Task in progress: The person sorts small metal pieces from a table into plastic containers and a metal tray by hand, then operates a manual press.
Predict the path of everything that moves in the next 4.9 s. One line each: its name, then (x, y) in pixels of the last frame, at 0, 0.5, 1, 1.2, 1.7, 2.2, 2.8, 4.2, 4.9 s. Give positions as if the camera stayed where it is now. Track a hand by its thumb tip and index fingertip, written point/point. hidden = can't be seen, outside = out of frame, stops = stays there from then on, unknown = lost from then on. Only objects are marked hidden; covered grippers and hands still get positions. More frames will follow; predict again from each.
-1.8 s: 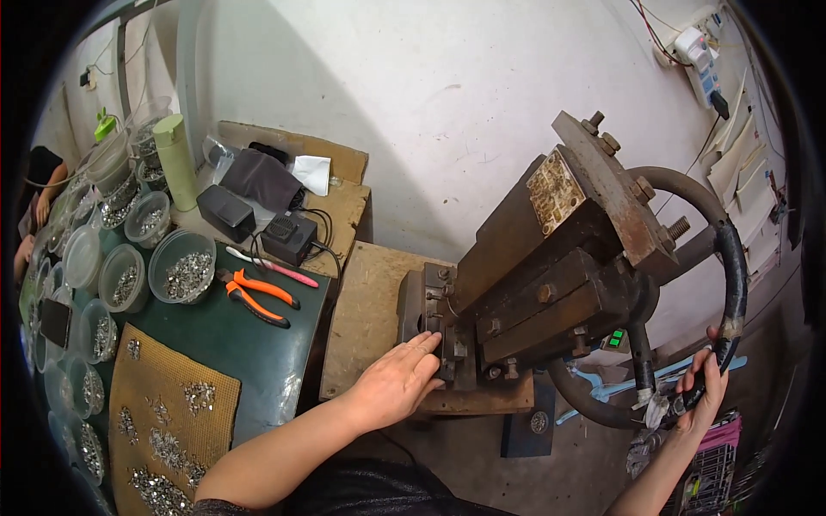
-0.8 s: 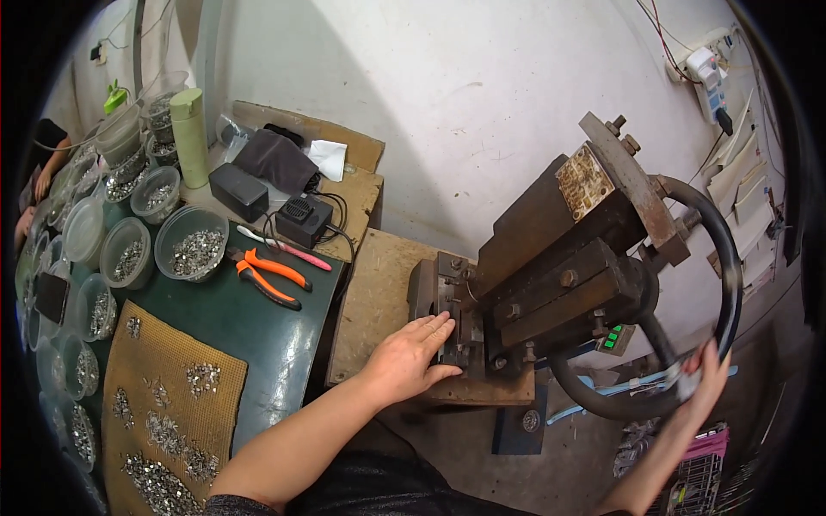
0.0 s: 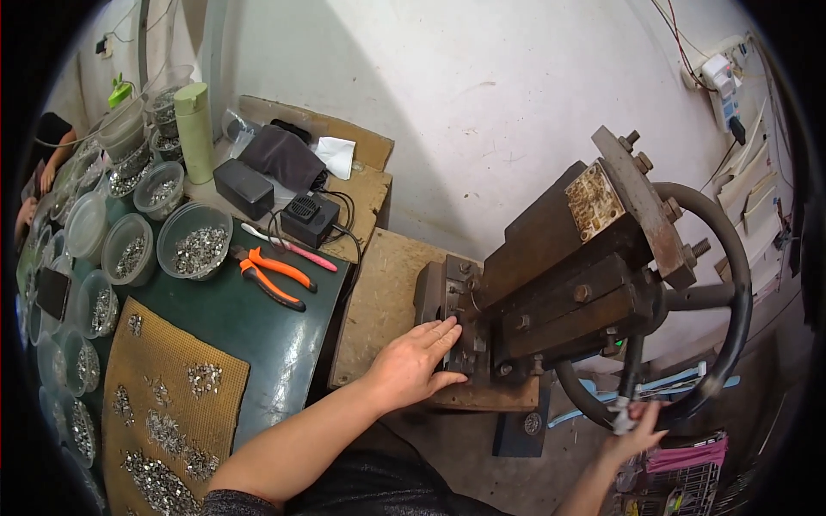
long dark metal jig: (462, 341) (463, 340) (465, 339) (440, 349) (260, 513) outside (254, 505) outside outside
right hand: (659, 400)/(666, 396) (700, 378)/(710, 362) (700, 370)/(706, 360) (702, 375)/(736, 362) (284, 458)/(266, 454) (206, 496)/(197, 496) (246, 493)/(226, 497) (250, 498)/(226, 492) (243, 493)/(230, 490)

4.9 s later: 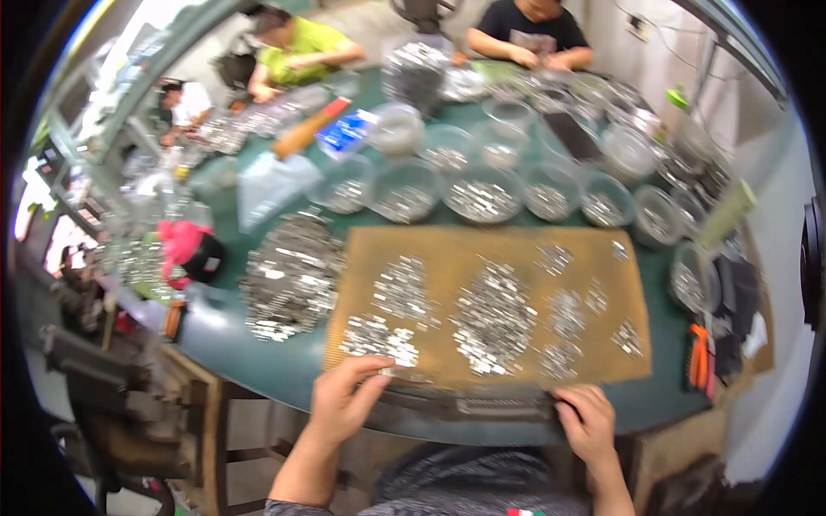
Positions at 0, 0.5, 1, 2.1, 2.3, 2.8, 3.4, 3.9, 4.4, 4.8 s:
silver metal link band: (404, 374) (278, 267) hidden hidden hidden hidden hidden hidden hidden hidden
left hand: (382, 378)/(383, 363) (264, 275)/(260, 265) (413, 323)/(418, 298) (384, 314)/(387, 291) (340, 290)/(335, 276) (280, 262)/(280, 249) (428, 356)/(430, 318) (488, 412)/(495, 368) (520, 423)/(528, 386) (511, 422)/(522, 390)
right hand: (557, 407)/(559, 395) (557, 408)/(557, 397) (555, 406)/(555, 392) (558, 407)/(557, 397) (555, 406)/(554, 394) (561, 405)/(558, 395) (555, 406)/(556, 392) (553, 405)/(555, 392) (554, 407)/(555, 391) (601, 359)/(602, 341)

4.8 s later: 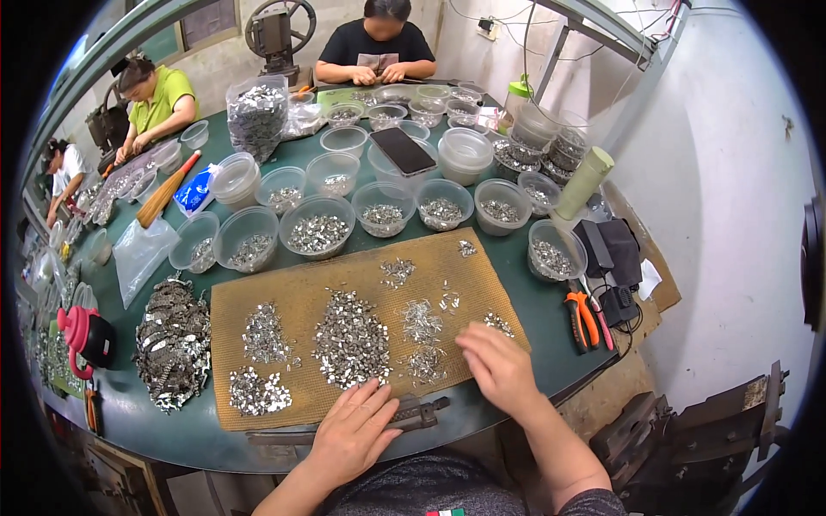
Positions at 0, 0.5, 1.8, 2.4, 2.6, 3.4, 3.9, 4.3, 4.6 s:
left hand: (398, 434)/(395, 402) (358, 433)/(359, 419) (361, 431)/(362, 418) (362, 431)/(363, 417) (360, 431)/(362, 417) (361, 433)/(362, 418) (363, 431)/(363, 418) (360, 434)/(363, 421) (367, 421)/(374, 407)
right hand: (467, 354)/(461, 338) (466, 342)/(460, 320) (473, 323)/(475, 318) (472, 352)/(474, 347) (469, 353)/(470, 348) (423, 419)/(419, 414) (430, 411)/(430, 401) (478, 380)/(485, 348) (496, 382)/(497, 365)

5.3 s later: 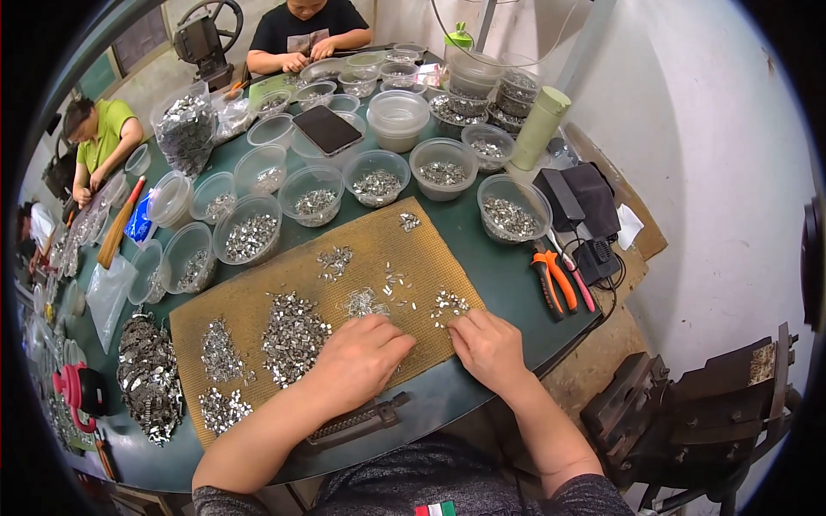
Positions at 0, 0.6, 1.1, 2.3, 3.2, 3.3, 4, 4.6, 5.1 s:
left hand: (400, 357)/(408, 344) (433, 324)/(434, 321) (391, 360)/(391, 354) (359, 427)/(354, 419) (340, 430)/(329, 414) (335, 430)/(324, 415) (296, 438)/(285, 426) (246, 435)/(237, 426) (284, 450)/(271, 434)
right hand: (452, 331)/(453, 326) (457, 329)/(456, 324) (453, 331)/(455, 329) (397, 407)/(388, 399) (446, 345)/(447, 342) (445, 349)/(446, 345) (367, 426)/(356, 422) (363, 402)/(355, 397) (270, 410)/(242, 402)

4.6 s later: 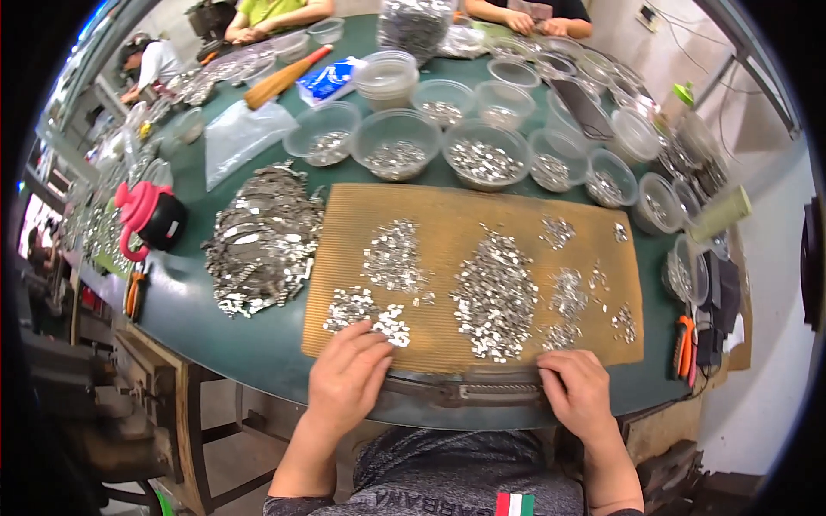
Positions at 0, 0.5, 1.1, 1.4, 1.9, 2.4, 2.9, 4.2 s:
left hand: (387, 358)/(388, 345) (421, 389)/(421, 368) (350, 358)/(347, 347) (360, 344)/(361, 330) (373, 331)/(377, 320) (377, 323)/(390, 309) (383, 313)/(389, 307) (491, 398)/(497, 389)
right hand: (543, 373)/(542, 365) (443, 343)/(415, 322) (450, 358)/(421, 340) (413, 316)/(403, 308) (406, 312)/(412, 308) (424, 326)/(431, 318) (422, 329)/(426, 326) (522, 398)/(524, 387)

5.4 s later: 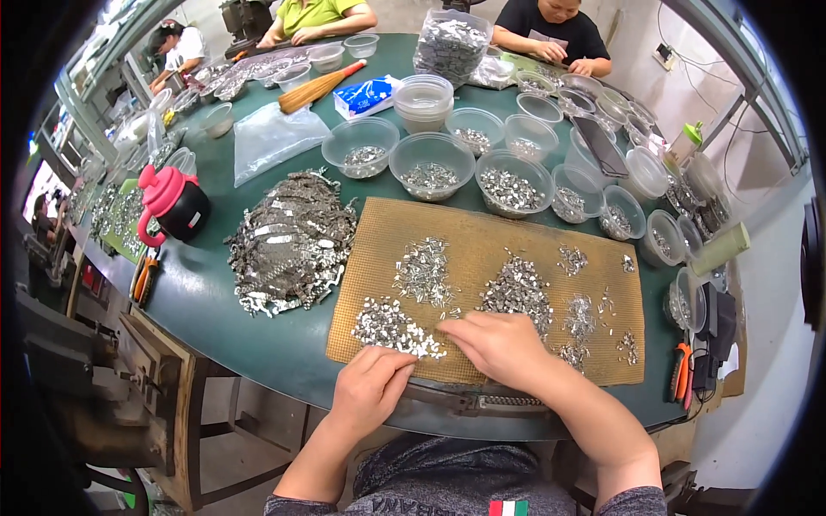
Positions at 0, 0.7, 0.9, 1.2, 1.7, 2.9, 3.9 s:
left hand: (410, 368)/(411, 359) (429, 367)/(431, 361) (431, 366)/(433, 359) (424, 368)/(440, 360) (433, 366)/(435, 360) (429, 367)/(432, 362) (503, 408)/(510, 400)
right hand: (454, 338)/(450, 328) (464, 343)/(471, 336) (504, 367)/(509, 361) (531, 403)/(535, 397) (527, 410)/(528, 402) (472, 361)/(478, 354) (522, 410)/(526, 400)

